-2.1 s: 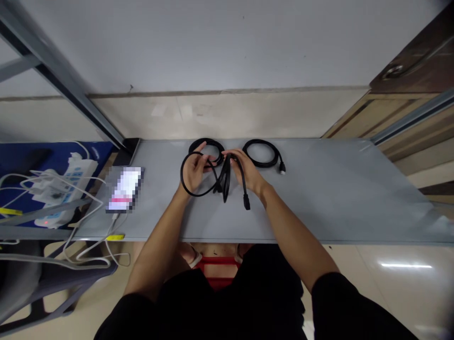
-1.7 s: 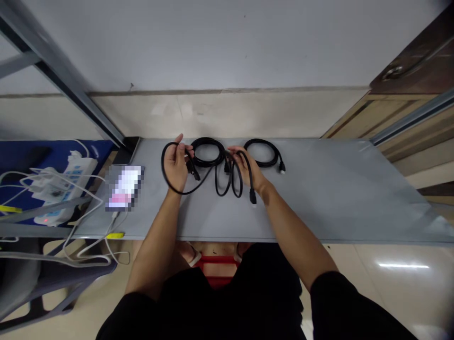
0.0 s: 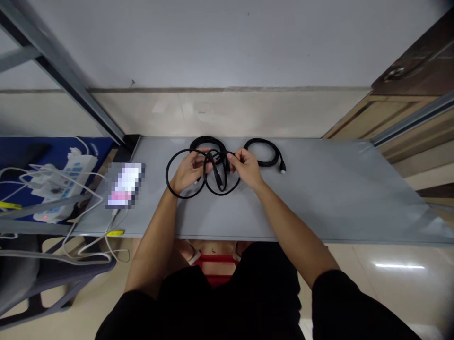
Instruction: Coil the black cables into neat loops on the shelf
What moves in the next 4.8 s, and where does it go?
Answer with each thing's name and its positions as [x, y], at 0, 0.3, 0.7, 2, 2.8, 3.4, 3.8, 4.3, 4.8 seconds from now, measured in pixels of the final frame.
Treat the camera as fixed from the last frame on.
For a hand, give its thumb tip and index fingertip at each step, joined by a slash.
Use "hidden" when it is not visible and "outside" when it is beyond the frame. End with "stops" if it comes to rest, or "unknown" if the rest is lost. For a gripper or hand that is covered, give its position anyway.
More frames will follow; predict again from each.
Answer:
black HDMI cable: [204, 173] [201, 174] [202, 177] [205, 180] [217, 157] [216, 165] [221, 165] [226, 160] [216, 177]
left hand: [215, 166]/[211, 153] [213, 170]/[212, 152] [205, 176]/[215, 157] [209, 172]/[217, 162] [187, 144]/[194, 146] [203, 168]/[206, 160] [205, 161]/[213, 158] [210, 155]/[202, 168] [214, 155]/[217, 158]
right hand: [225, 154]/[234, 163] [213, 180]/[216, 176] [215, 178]/[220, 179] [217, 172]/[225, 178] [246, 147]/[253, 157] [226, 151]/[232, 157] [231, 148]/[229, 142] [231, 147]/[232, 139] [221, 157]/[220, 158]

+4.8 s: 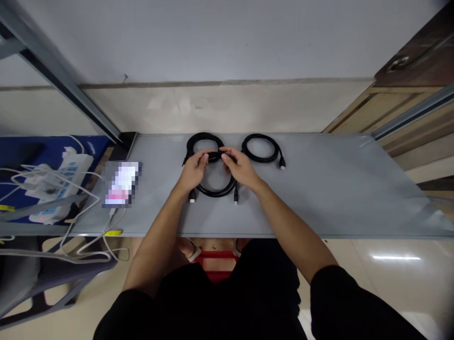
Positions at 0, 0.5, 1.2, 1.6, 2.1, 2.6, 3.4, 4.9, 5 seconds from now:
black HDMI cable: [215, 175] [211, 168] [208, 172] [213, 166] [208, 147] [207, 147] [203, 145] stops
black HDMI cable: [261, 148] [261, 148] [261, 148] [261, 148] [258, 149] [251, 155] [217, 173] [203, 176] [205, 177]
left hand: [212, 152]/[215, 155] [202, 145]/[206, 146] [201, 149]/[206, 149] [203, 152]/[210, 143] [199, 133]/[204, 132] [195, 140]/[199, 133] [219, 154]/[221, 142] unknown
right hand: [219, 154]/[218, 155] [221, 154]/[223, 157] [215, 159]/[213, 150] [225, 148]/[220, 142] [269, 151]/[270, 137] [264, 152]/[260, 141] [223, 152]/[218, 148] [222, 154]/[217, 151] [220, 158]/[212, 153]

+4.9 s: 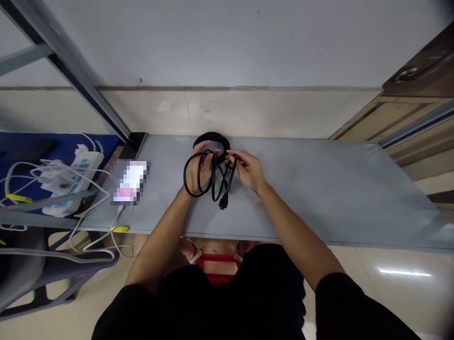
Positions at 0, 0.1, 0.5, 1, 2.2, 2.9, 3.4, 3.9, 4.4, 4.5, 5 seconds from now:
black HDMI cable: [211, 176] [213, 177] [220, 182] [214, 172] [212, 170] [215, 169] [215, 175] [214, 175] [212, 175] [212, 177] [210, 184]
right hand: [230, 156]/[223, 153] [227, 159]/[219, 154] [224, 162]/[217, 158] [233, 152]/[230, 153] [257, 148]/[257, 155] [262, 145]/[266, 156] [242, 147]/[246, 160] [230, 156]/[238, 162] [222, 173]/[226, 174] [222, 173]/[226, 174] [226, 177]/[230, 180]

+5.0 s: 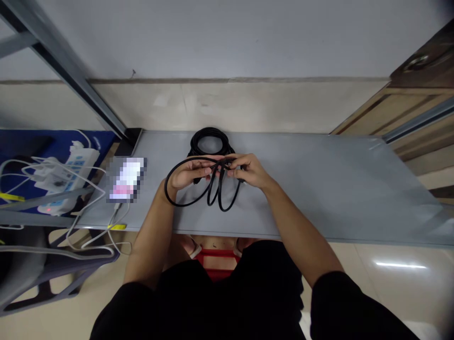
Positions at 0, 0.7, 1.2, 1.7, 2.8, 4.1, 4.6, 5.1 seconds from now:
black HDMI cable: [206, 181] [215, 172] [216, 147] [215, 151] [219, 174] [226, 164] [250, 155] [262, 152]
left hand: [215, 172]/[223, 162] [206, 157]/[209, 144] [185, 137]/[188, 137] [206, 153]/[204, 148] [215, 149]/[213, 164] [217, 158]/[219, 145] [218, 158]/[221, 148] [208, 159]/[207, 148]
right hand: [224, 174]/[228, 177] [239, 162]/[243, 169] [257, 147]/[260, 155] [230, 153]/[232, 147] [223, 150]/[228, 159] [234, 145]/[226, 144] [257, 135]/[260, 142] [270, 135]/[270, 133]

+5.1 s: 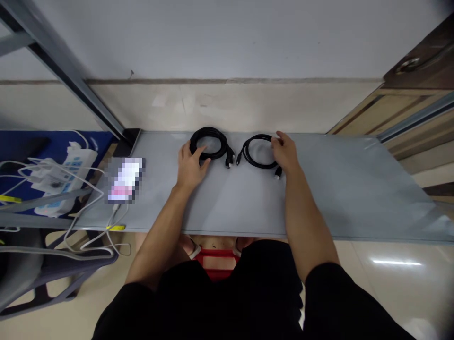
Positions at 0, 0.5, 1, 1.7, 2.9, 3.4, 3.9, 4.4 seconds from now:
black HDMI cable: [209, 143] [208, 143] [207, 143] [236, 160] [211, 167] [221, 177] [215, 168] [210, 170]
left hand: [207, 159]/[206, 148] [207, 159]/[206, 153] [209, 153]/[204, 150] [212, 154]/[219, 143] [200, 144]/[194, 134] [220, 158]/[219, 143] [193, 140]/[198, 143] [175, 140]/[174, 124]
right hand: [269, 135]/[268, 133] [244, 160]/[254, 143] [243, 147]/[249, 141] [241, 138]/[238, 137] [235, 143]/[234, 142] [221, 159]/[212, 155] [229, 150]/[226, 149] [228, 152]/[225, 151]

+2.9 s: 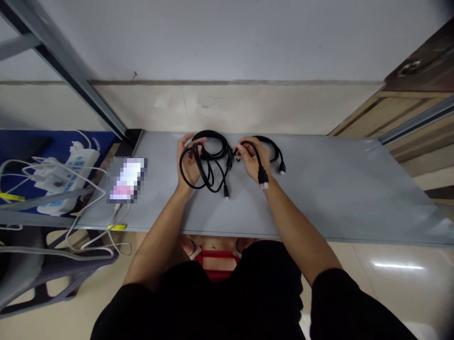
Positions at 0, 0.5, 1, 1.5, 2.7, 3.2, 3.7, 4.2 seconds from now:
black HDMI cable: [213, 168] [222, 178] [216, 169] [212, 171] [226, 168] [222, 161] [225, 163] [215, 162]
left hand: [201, 145]/[195, 135] [221, 159]/[220, 144] [195, 141]/[200, 144] [177, 141]/[177, 125] [207, 147]/[208, 150] [189, 136]/[189, 144] [203, 143]/[201, 145] [199, 138]/[201, 152]
right hand: [237, 144]/[235, 144] [222, 160]/[213, 155] [230, 151]/[227, 150] [229, 153]/[226, 152] [240, 143]/[235, 144] [258, 133]/[253, 132] [277, 127]/[256, 136] [257, 130]/[261, 147]

